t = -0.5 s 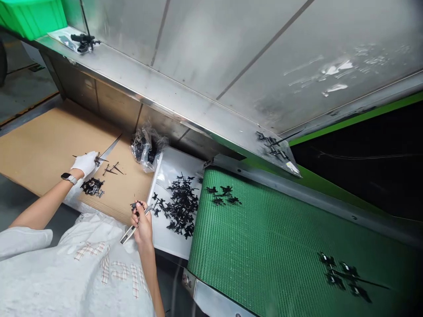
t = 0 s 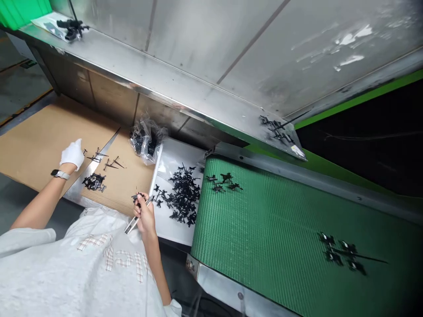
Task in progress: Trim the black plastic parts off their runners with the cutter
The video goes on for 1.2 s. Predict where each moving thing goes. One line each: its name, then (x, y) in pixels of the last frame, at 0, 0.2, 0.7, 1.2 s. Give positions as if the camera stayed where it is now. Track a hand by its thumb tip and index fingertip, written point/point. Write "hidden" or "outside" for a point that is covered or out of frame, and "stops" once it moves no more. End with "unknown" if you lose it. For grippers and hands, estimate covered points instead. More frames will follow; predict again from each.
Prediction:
small black plastic part: (137, 199) (138, 197) (131, 195) (121, 182)
left hand: (85, 149)/(80, 140) (88, 149)/(83, 145) (130, 192)/(126, 197) (121, 182)/(122, 183)
right hand: (136, 194)/(139, 197) (136, 193)/(139, 195) (126, 191)/(129, 193) (120, 187)/(123, 186)

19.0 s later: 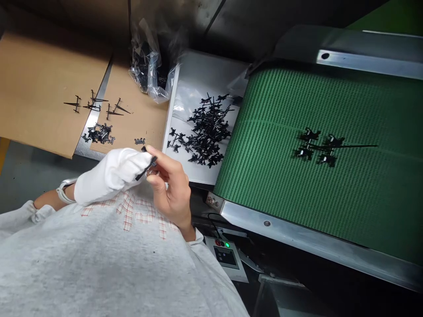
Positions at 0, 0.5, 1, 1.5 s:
metal cutter knife: (155, 172) (166, 165) (158, 166) (158, 170)
right hand: (147, 179)/(145, 147) (153, 170)/(147, 145) (160, 165)/(146, 146) (157, 177)/(157, 170)

